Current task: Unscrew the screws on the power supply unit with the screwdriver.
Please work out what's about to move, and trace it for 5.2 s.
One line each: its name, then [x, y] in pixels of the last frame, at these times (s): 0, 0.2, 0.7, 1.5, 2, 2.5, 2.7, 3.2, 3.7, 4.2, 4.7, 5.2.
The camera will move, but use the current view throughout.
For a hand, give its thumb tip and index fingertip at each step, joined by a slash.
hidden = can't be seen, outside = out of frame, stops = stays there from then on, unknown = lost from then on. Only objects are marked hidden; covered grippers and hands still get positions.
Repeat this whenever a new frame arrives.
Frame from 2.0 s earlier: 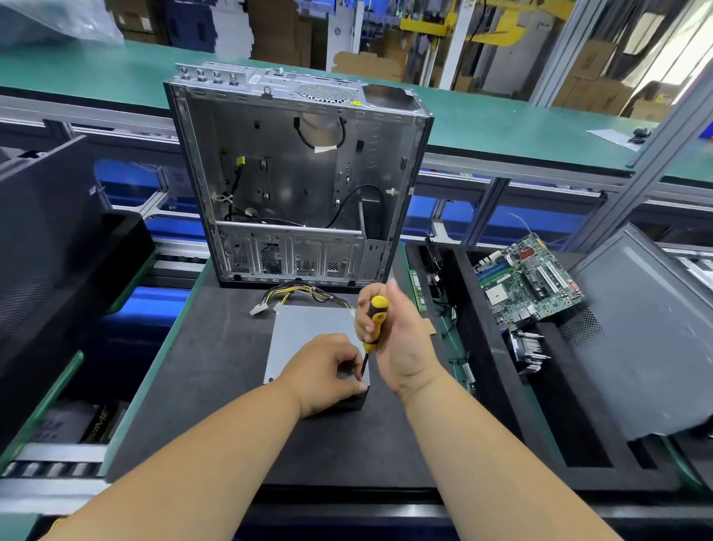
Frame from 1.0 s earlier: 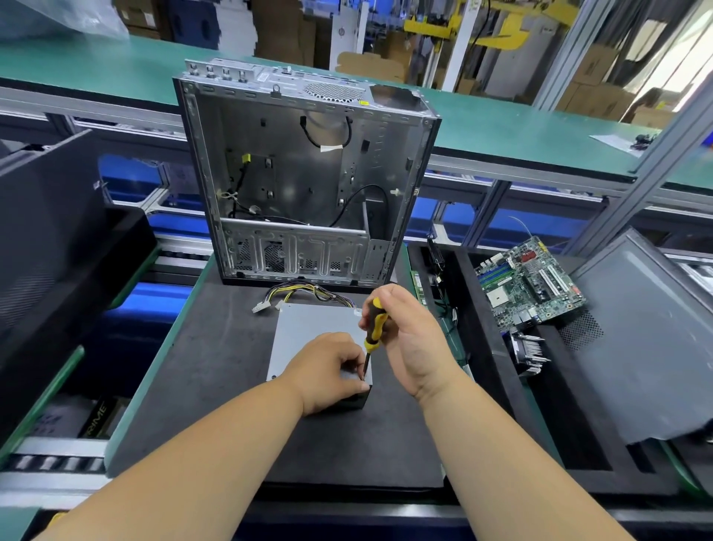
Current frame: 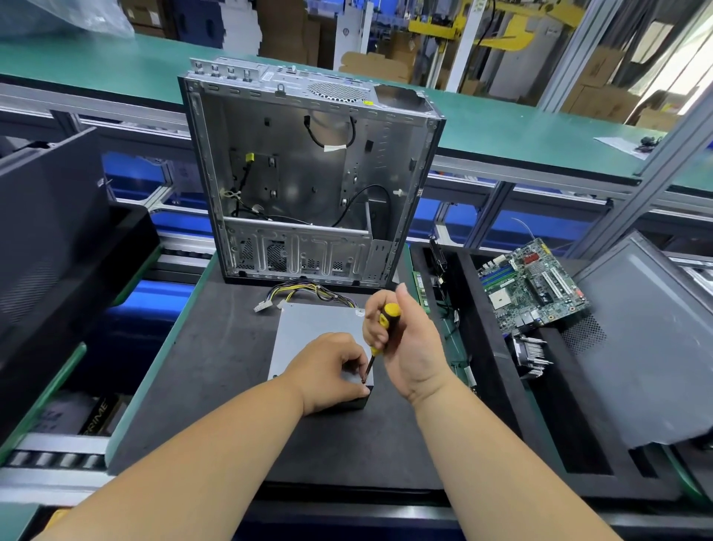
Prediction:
yellow and black screwdriver: [382, 332] [378, 332] [377, 332] [379, 331] [381, 329] [384, 325] [385, 325] [385, 326] [396, 328] [391, 321] [387, 321] [386, 327]
small black screw: [364, 383] [364, 383] [364, 383] [365, 382] [365, 382] [365, 382] [366, 382] [366, 381] [373, 379] [380, 376] [381, 377] [386, 380]
right hand: [385, 287]/[370, 315] [376, 297]/[379, 307] [380, 290]/[373, 310] [379, 297]/[377, 311] [391, 281]/[363, 315] [389, 284]/[373, 313] [396, 280]/[373, 317] [393, 287]/[373, 314] [393, 304]/[395, 318] [396, 304]/[391, 296] [379, 304]/[375, 287] [371, 320]/[366, 296]

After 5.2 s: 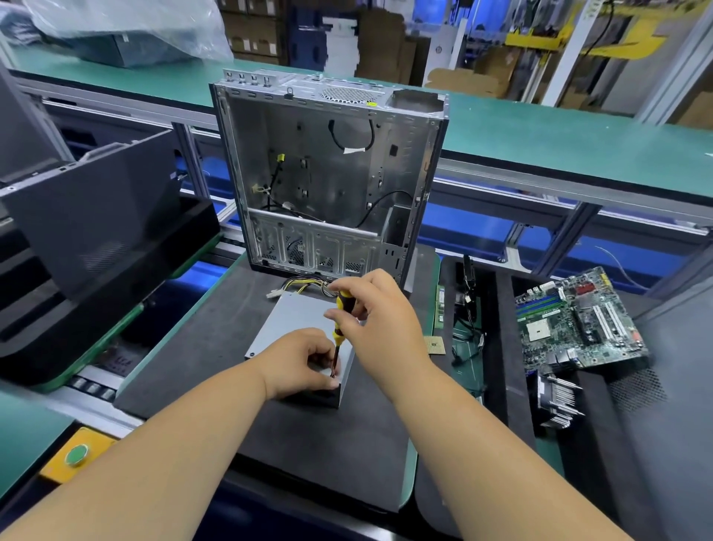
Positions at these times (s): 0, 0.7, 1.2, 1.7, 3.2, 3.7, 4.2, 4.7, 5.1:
yellow and black screwdriver: [341, 321] [357, 309] [390, 270] [431, 301] [441, 297] [351, 287] [271, 307] [259, 313] [251, 317]
small black screw: [333, 375] [333, 312] [333, 281] hidden [387, 339] [387, 339] hidden hidden hidden
left hand: [337, 381]/[334, 373] [338, 367]/[329, 363] [338, 286]/[335, 291] [380, 306]/[383, 307] [371, 292]/[375, 293] [280, 312]/[287, 309] [244, 368]/[250, 351] [253, 363]/[246, 351] [254, 362]/[244, 355]
right hand: [327, 311]/[325, 287] [350, 302]/[346, 273] [399, 251]/[414, 263] [442, 302]/[437, 308] [447, 304]/[450, 305] [360, 273]/[358, 286] [271, 283]/[278, 302] [260, 292]/[265, 308] [250, 300]/[255, 316]

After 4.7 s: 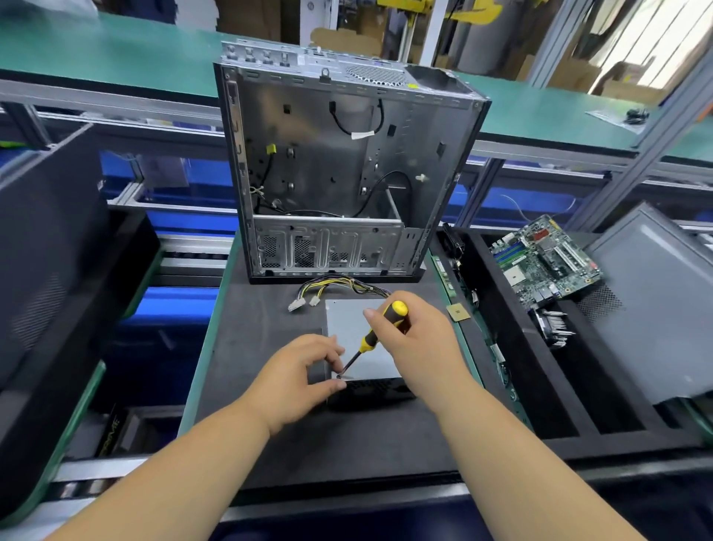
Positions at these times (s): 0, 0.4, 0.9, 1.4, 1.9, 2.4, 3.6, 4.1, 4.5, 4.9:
yellow and black screwdriver: [375, 334] [370, 341] [353, 332] stops
right hand: [367, 311]/[380, 327] [360, 323]/[373, 338] [365, 294]/[352, 308] [353, 291]/[347, 309] [361, 283]/[326, 301] [364, 290]/[353, 311] [350, 285]/[344, 304] [376, 275]/[334, 306] [362, 283]/[356, 301] [359, 275]/[342, 305]

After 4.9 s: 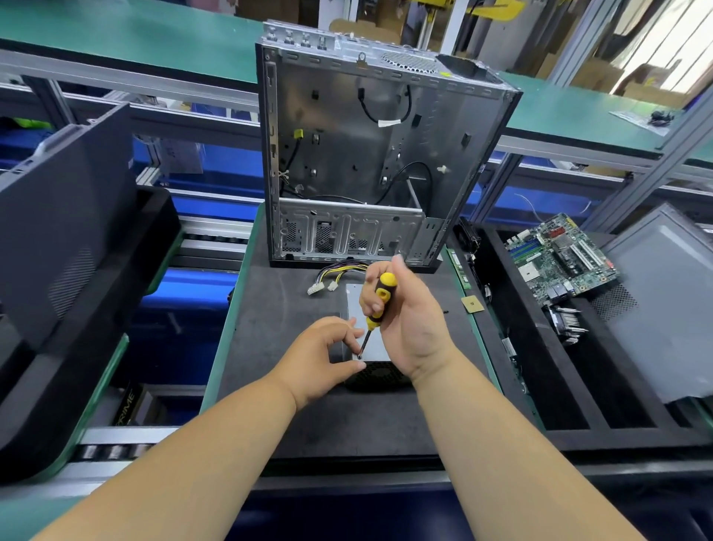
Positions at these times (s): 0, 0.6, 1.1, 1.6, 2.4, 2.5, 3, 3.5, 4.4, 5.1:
right hand: [389, 255]/[370, 283] [403, 257]/[364, 286] [382, 255]/[369, 281] [384, 264]/[379, 284] [384, 267]/[371, 281] [386, 261]/[365, 283] [391, 265]/[379, 277] [395, 265]/[391, 281] [395, 263]/[380, 277] [388, 258]/[368, 284]

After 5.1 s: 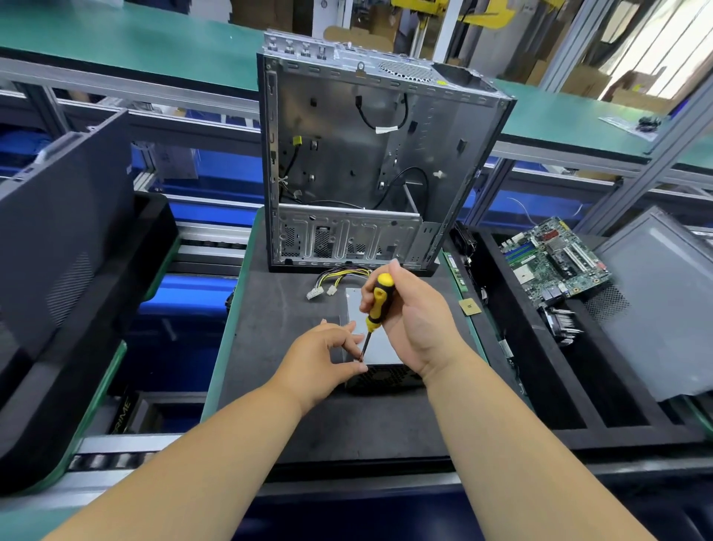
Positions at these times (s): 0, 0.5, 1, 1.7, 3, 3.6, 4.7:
right hand: [388, 262]/[369, 288] [390, 266]/[378, 285] [384, 265]/[378, 284] [389, 268]/[381, 286] [399, 258]/[369, 277] [390, 257]/[368, 286] [368, 290]/[373, 275]

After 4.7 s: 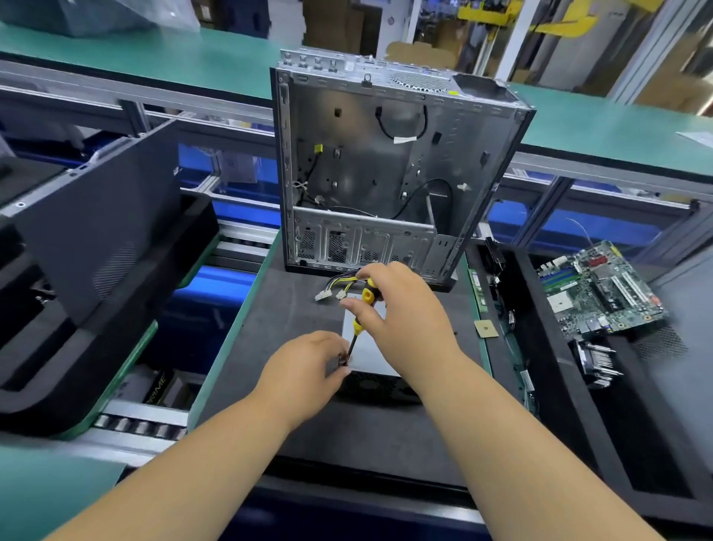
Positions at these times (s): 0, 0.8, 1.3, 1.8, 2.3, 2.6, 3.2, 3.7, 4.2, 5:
yellow and black screwdriver: [361, 316] [371, 323] [444, 303] [562, 324] [580, 339] [565, 344] [591, 401] [595, 408] [596, 405] [602, 388]
small black screw: [345, 363] [351, 361] [355, 322] [468, 327] hidden hidden hidden hidden hidden [468, 332]
left hand: [346, 366]/[347, 358] [346, 361]/[345, 361] [356, 325]/[361, 330] [470, 327]/[482, 325] [464, 319]/[471, 319] [443, 323]/[450, 325] [468, 316]/[471, 313] [503, 329]/[505, 330] [504, 341]/[507, 342] [421, 310]/[415, 283]
right hand: [344, 295]/[356, 282] [348, 312]/[343, 290] [438, 285]/[448, 292] [541, 332]/[538, 333] [558, 354]/[554, 344] [545, 358]/[547, 350] [581, 408]/[587, 405] [582, 414]/[589, 408] [585, 409]/[596, 407] [503, 335]/[511, 350]

